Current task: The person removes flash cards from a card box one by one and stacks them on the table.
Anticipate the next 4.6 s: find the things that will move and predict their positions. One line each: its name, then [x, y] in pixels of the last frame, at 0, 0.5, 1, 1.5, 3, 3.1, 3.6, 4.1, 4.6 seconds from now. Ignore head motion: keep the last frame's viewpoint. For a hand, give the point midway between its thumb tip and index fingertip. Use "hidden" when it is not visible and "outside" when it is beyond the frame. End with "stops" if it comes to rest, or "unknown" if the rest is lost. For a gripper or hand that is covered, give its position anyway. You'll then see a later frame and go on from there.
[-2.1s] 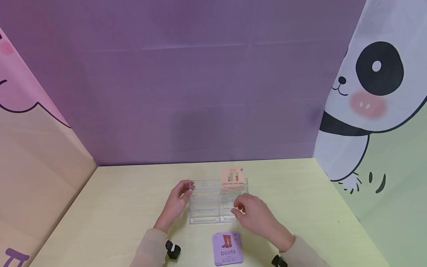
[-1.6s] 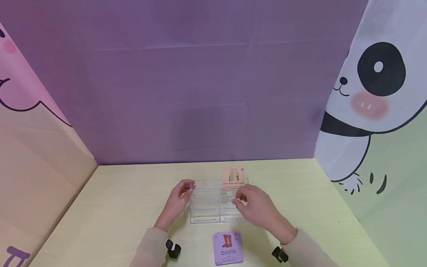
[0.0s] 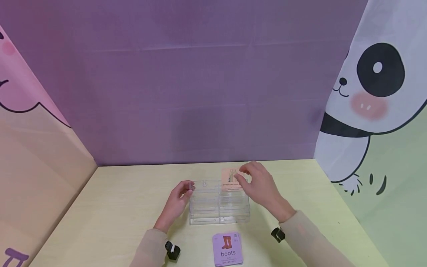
right hand: [231, 173] [232, 168] [231, 166] [231, 168] [230, 172] [230, 172] [232, 169] [232, 166] [232, 163]

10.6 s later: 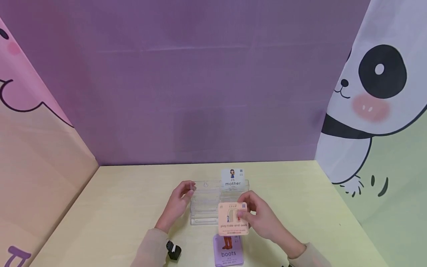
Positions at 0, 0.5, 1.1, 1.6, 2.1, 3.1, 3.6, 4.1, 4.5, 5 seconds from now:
peach "play hide-and-seek" flash card: [233, 219] [232, 223] [229, 233] [228, 239] [228, 241] [229, 246] stops
right hand: [232, 206] [230, 211] [227, 219] [226, 224] [225, 227] [225, 233] [226, 235] [226, 235] [226, 237] [229, 230]

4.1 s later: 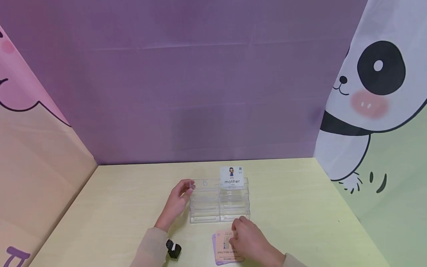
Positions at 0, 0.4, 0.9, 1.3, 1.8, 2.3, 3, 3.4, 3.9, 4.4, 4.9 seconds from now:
right hand: [225, 234] [226, 235] [229, 228] [229, 221] [230, 210] [231, 199] [232, 185] [232, 177] [232, 171] [232, 167] [231, 165]

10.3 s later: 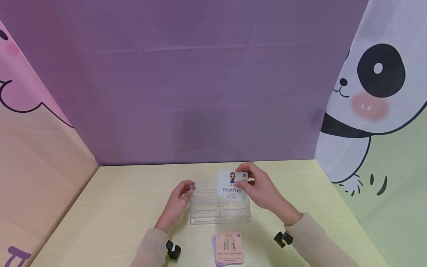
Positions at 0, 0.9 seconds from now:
white "mother" flash card: [232, 185] [232, 197]
right hand: [229, 177] [229, 188]

